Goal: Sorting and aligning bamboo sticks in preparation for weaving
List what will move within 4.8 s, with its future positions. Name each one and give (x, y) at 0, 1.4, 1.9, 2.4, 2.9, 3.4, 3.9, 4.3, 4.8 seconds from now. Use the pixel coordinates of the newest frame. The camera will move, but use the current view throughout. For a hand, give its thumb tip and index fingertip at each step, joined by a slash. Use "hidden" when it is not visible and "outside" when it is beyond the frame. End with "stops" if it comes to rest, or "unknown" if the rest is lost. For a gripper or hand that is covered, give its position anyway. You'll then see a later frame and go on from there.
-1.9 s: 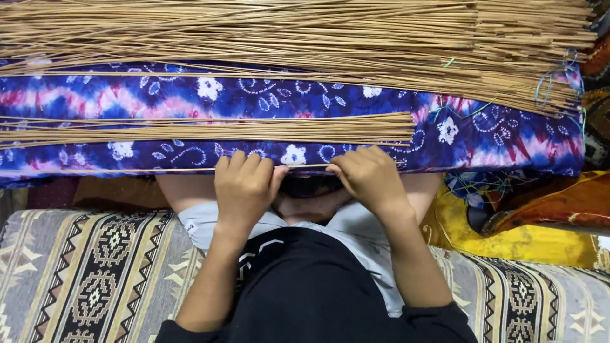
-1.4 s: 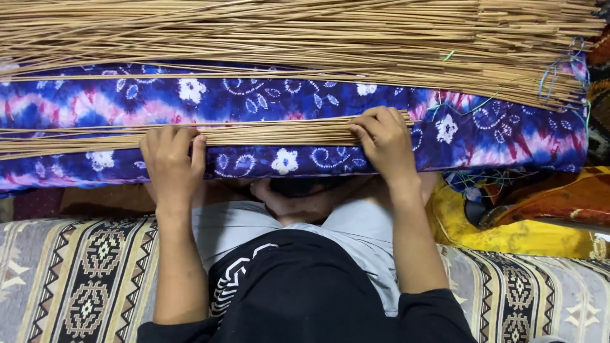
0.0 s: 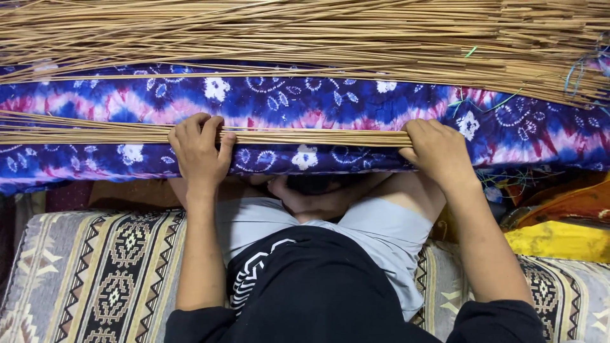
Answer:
small bundle of bamboo sticks: (212, 136) (242, 134) (234, 126) (234, 124) (234, 125) (229, 127) stops
single bamboo stick: hidden hidden hidden hidden hidden (246, 74) (251, 79) (260, 88) (312, 137)
left hand: (233, 131)/(218, 120) (254, 117)/(247, 135) (276, 135)/(247, 131) (274, 129)/(248, 126) (267, 119)/(248, 108) (265, 78)/(261, 73) (262, 82)/(256, 79) (251, 89)/(233, 97) (243, 145)/(226, 158)
right hand: (401, 149)/(412, 135) (376, 155)/(384, 108) (385, 136)/(397, 126) (381, 130)/(392, 116) (381, 130)/(394, 107) (364, 91)/(364, 69) (368, 83)/(370, 77) (400, 86)/(410, 87) (393, 151)/(399, 153)

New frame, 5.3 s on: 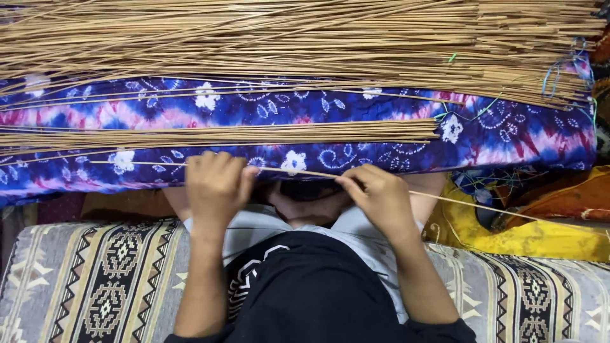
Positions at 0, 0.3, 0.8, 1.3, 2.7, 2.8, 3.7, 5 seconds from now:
single bamboo stick: (348, 178) (268, 154) (215, 164) (214, 163) (225, 187) (222, 198) (304, 174) (403, 202)
left hand: (255, 166)/(244, 166) (201, 156)/(187, 165) (223, 162)/(208, 172) (217, 164)/(203, 168) (260, 180)/(252, 185) (296, 193)/(283, 191) (275, 171)/(262, 167) (300, 186)/(293, 183)
right hand: (339, 179)/(342, 180) (363, 167)/(365, 170) (377, 152)/(385, 150) (381, 174)/(392, 175) (335, 176)/(341, 175) (316, 187)/(319, 185) (345, 181)/(345, 184) (325, 193)/(324, 193)

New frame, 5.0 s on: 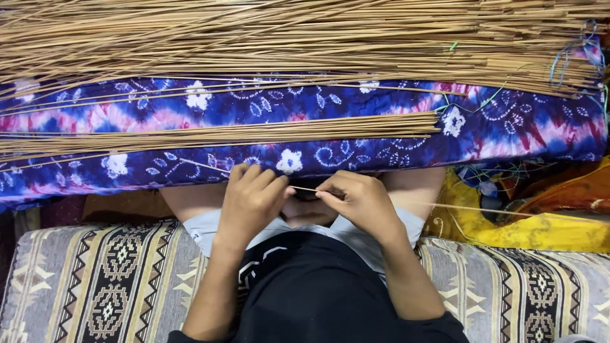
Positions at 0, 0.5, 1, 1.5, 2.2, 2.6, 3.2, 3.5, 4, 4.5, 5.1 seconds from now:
small bundle of bamboo sticks: (219, 135) (219, 135) (219, 135) (226, 135) (230, 135) (230, 139) (238, 141) (246, 140) stops
single bamboo stick: (400, 201) (334, 186) (246, 166) hidden hidden hidden hidden hidden hidden hidden hidden
left hand: (293, 186)/(286, 183) (289, 181)/(280, 183) (244, 167)/(231, 178) (245, 135)/(235, 135) (252, 132)/(232, 115) (251, 132)/(233, 116) (326, 125)/(321, 123) (369, 123)/(365, 123) (372, 122)/(368, 123) (362, 103)/(362, 108) (366, 105)/(365, 110)
right hand: (319, 192)/(318, 193) (312, 188)/(319, 186) (350, 154)/(352, 151) (385, 126)/(384, 122) (407, 144)/(417, 109) (414, 149)/(418, 127) (402, 143)/(403, 125) (403, 142)/(403, 125) (403, 140)/(404, 122) (413, 128)/(411, 126) (413, 127)/(414, 125)

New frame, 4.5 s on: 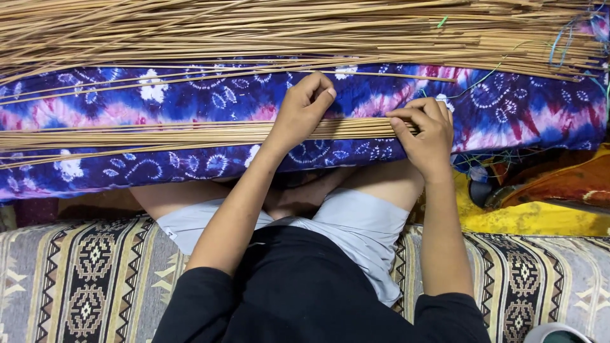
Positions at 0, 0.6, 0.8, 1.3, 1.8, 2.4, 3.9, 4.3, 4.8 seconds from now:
small bundle of bamboo sticks: (208, 132) (211, 135) (210, 136) (211, 135) (210, 135) (203, 135) (196, 138) (182, 140) (186, 129)
left hand: (333, 92)/(333, 97) (337, 94)/(337, 100) (338, 99)/(340, 104) (339, 109)/(341, 110) (337, 91)/(338, 89) (225, 147)/(206, 126) (182, 126)/(174, 144) (183, 125)/(177, 142) (199, 113)/(188, 129)
right hand: (391, 119)/(390, 115) (391, 117)/(393, 115) (392, 113)/(394, 112) (393, 113)/(400, 106) (392, 124)/(389, 114) (379, 139)/(385, 114) (490, 99)/(438, 58) (453, 96)/(390, 65) (429, 96)/(412, 70)

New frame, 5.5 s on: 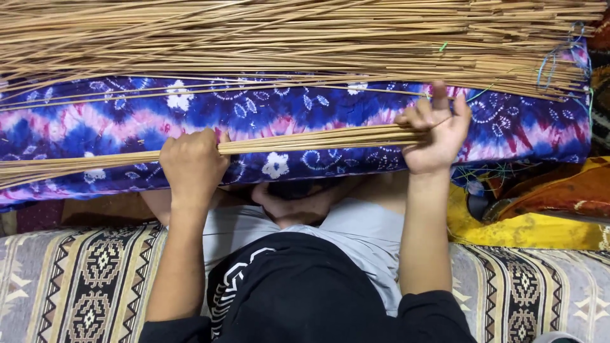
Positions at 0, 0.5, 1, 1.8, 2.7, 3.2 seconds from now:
small bundle of bamboo sticks: (214, 150) (216, 148) (210, 141) (192, 136) stops
single bamboo stick: (228, 90) (228, 90) (228, 90) (228, 90) (210, 95) (211, 110)
left hand: (217, 137)/(208, 153) (221, 133)/(215, 146) (245, 142)/(228, 130) (246, 136)/(225, 118) (224, 91)/(219, 93) (138, 118)/(134, 131)
right hand: (461, 98)/(438, 82) (380, 131)/(386, 134) (352, 139)/(366, 125) (352, 136)/(359, 112) (361, 98)/(357, 84) (400, 102)/(412, 103)

